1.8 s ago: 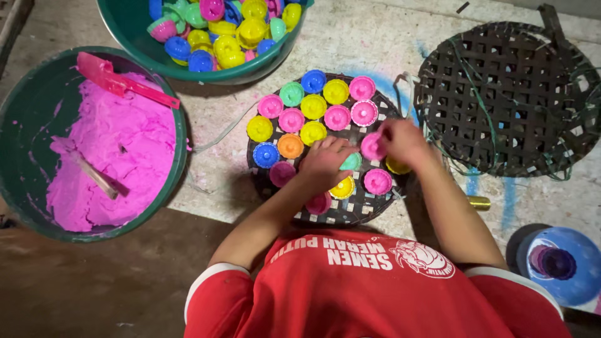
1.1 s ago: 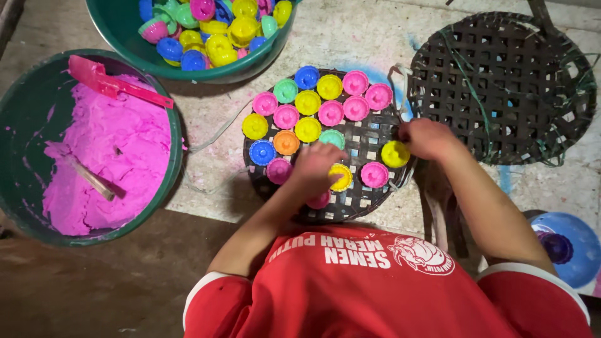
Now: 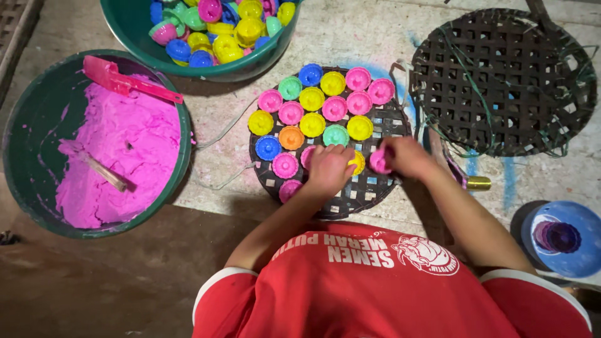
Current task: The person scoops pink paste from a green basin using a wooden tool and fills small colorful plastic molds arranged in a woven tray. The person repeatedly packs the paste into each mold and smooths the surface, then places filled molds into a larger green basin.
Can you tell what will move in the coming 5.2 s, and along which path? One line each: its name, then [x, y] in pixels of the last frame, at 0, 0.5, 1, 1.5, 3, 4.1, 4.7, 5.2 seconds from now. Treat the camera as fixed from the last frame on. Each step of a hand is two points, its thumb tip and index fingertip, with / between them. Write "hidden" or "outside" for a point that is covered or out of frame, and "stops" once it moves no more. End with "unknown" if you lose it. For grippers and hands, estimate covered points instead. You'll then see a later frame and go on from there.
pink plastic mold: [380, 161] [369, 122] stops
yellow plastic mold: [355, 162] [348, 142] [367, 150] [362, 156] [362, 156] [362, 156] [362, 161] [325, 148]
pink plastic mold: [319, 191] [319, 191] [319, 191] [319, 191] [268, 200] [272, 195] stops
pink plastic mold: [290, 191] [290, 191] [290, 191] [287, 201] [263, 179] [252, 174] stops
pink plastic mold: hidden [348, 164] [348, 164] [332, 168] [321, 170] stops
left hand: [354, 167]/[351, 157] [351, 149]/[341, 133] [310, 161]/[312, 155] [284, 202]/[282, 189] [254, 182]/[244, 151] [301, 165]/[296, 136] [302, 201]/[306, 192] [254, 187]/[255, 180]
right hand: [388, 157]/[387, 147] [355, 138]/[348, 130] [376, 151]/[380, 137] [332, 173]/[330, 162] [268, 217]/[262, 186] [295, 199]/[312, 162] [354, 174]/[356, 167] [297, 146]/[297, 132]

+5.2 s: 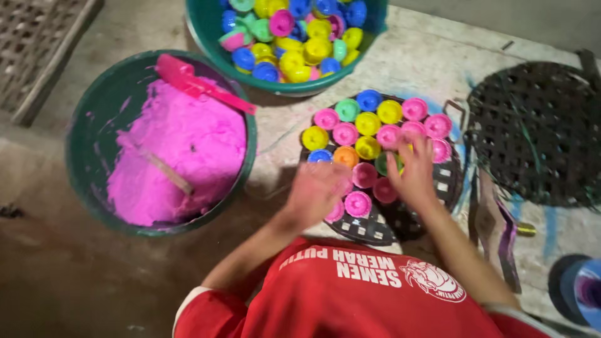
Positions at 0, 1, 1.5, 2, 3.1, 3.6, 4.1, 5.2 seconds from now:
yellow plastic mold: [401, 163] [414, 169] stops
yellow plastic mold: hidden [345, 30] [465, 155] [458, 160] [455, 164] stops
yellow plastic mold: hidden [355, 29] [469, 166] [453, 179] [442, 180] stops
magenta plastic mold: hidden [293, 31] [285, 13] [364, 25] [437, 217] [404, 223] [405, 217] [396, 226]
blue plastic mold: hidden hidden [302, 33] [375, 63] hidden [432, 185] stops
yellow plastic mold: hidden hidden hidden [366, 49] [431, 191] [402, 200] [399, 193] [399, 193]
left hand: [346, 185]/[348, 179] [309, 62]/[301, 29] [298, 26]/[286, 2] [361, 71]/[369, 32] [417, 207]/[432, 179] [388, 220]/[401, 190] [365, 239]/[381, 201] [385, 220]/[398, 191]
right hand: [387, 155]/[391, 142] [343, 39]/[341, 23] [454, 170]/[468, 162] [437, 180]/[451, 167] [455, 217]/[457, 212] [420, 222]/[425, 216] [405, 219]/[411, 208] [394, 231]/[412, 210]

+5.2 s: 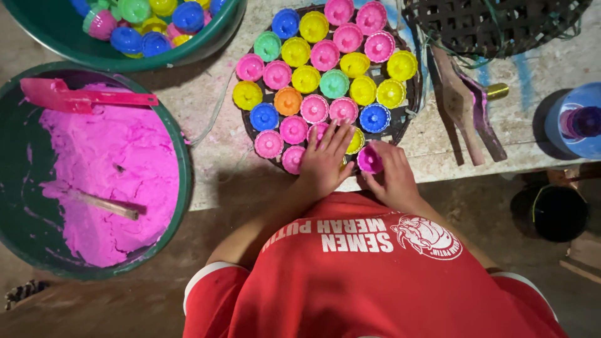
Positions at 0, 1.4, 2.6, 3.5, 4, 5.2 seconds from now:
pink plastic mold: [371, 18] [371, 4] stops
magenta plastic mold: [370, 160] [374, 142] stops
left hand: [354, 164]/[352, 128] [351, 49]/[340, 9] [301, 33]/[284, 0] [271, 77]/[243, 50] [277, 62]/[256, 32] [362, 120]/[347, 82]
right hand: [366, 172]/[374, 143] [370, 27]/outside [323, 51]/[321, 9] [299, 115]/[287, 74] [287, 90]/[282, 45] [408, 88]/[431, 43]

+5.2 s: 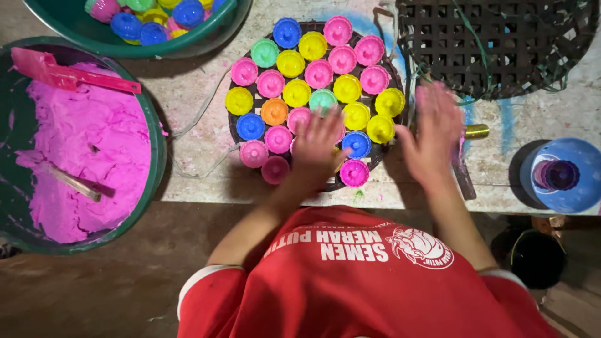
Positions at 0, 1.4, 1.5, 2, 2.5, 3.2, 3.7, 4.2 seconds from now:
wooden hand press with brass nozzle: [458, 150] [498, 121] [495, 114] [503, 102] [490, 102] outside outside outside
wooden scooping stick: [73, 183] [73, 183] [73, 183] [73, 183] [73, 183] [73, 183] [73, 183] [90, 230]
left hand: [349, 151]/[340, 113] [371, 91]/[354, 52] [368, 80]/[354, 43] [399, 58]/[391, 19] [400, 64]/[399, 27] [230, 332]/[243, 284] outside outside
right hand: [396, 128]/[422, 92] [475, 160]/[487, 139] [471, 155]/[480, 132] [474, 143]/[485, 121] [470, 143]/[475, 123] [275, 257]/[236, 227] outside/[164, 322] [65, 241]/[42, 202]

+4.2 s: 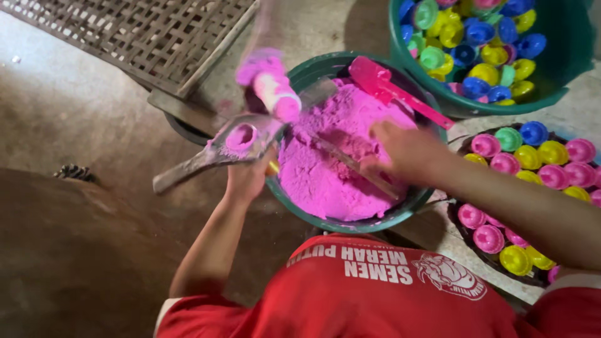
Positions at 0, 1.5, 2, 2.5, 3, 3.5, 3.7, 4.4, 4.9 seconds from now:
wooden hand press with brass nozzle: [246, 131] [263, 114] [268, 114] [325, 135] [310, 135] [307, 139] [328, 139] [276, 110] [293, 100]
wooden scooping stick: [357, 166] [348, 147] [369, 190] [419, 144] [420, 147] [405, 149] [418, 156] [407, 140] [367, 139]
left hand: [275, 150]/[274, 143] [277, 103]/[265, 90] [279, 103]/[264, 83] [336, 142]/[334, 105] [323, 142]/[321, 124] [320, 149]/[312, 115] [333, 158]/[333, 119] [295, 117]/[289, 93] [311, 102]/[293, 68]
right hand: [366, 163]/[376, 129] [358, 155]/[342, 141] [378, 202]/[352, 183] [431, 148]/[424, 139] [445, 165]/[420, 145] [431, 167]/[410, 147] [373, 163]/[363, 145] [410, 156]/[391, 133] [379, 157]/[372, 140]

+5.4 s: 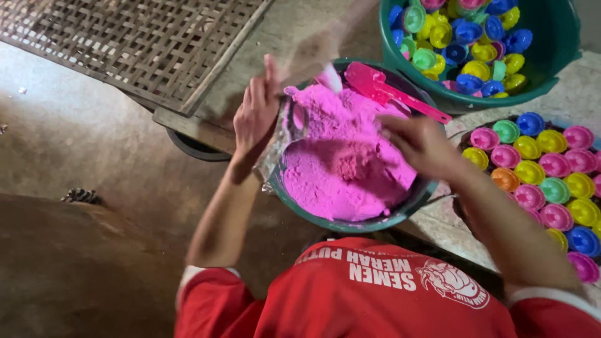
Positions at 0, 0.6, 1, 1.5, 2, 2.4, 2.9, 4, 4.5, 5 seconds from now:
wooden hand press with brass nozzle: [293, 117] [337, 147] [446, 191] [507, 196] [503, 213] [492, 197] [485, 193] [488, 188] [499, 193] [523, 185]
wooden scooping stick: [376, 139] [319, 140] stops
pink plastic mold: [486, 213] [486, 213] [486, 213] [486, 213] [486, 213] [486, 213] [486, 213] [486, 213] [486, 213] [431, 181]
left hand: [282, 90]/[270, 55] [334, 176]/[347, 163] [429, 214]/[438, 194] [487, 229]/[510, 210] [432, 151]/[468, 131] [410, 142]/[426, 137] [406, 135]/[423, 138] [417, 128]/[434, 132] [440, 142]/[460, 160] [424, 204]/[438, 182]
right hand: [381, 139]/[374, 124] [418, 147]/[412, 91] [529, 202]/[574, 132] [574, 232]/[568, 166] [561, 239]/[509, 259] [545, 218]/[517, 241] [523, 215]/[508, 228] [525, 209]/[513, 237] [538, 212]/[516, 230] [563, 209]/[524, 224]

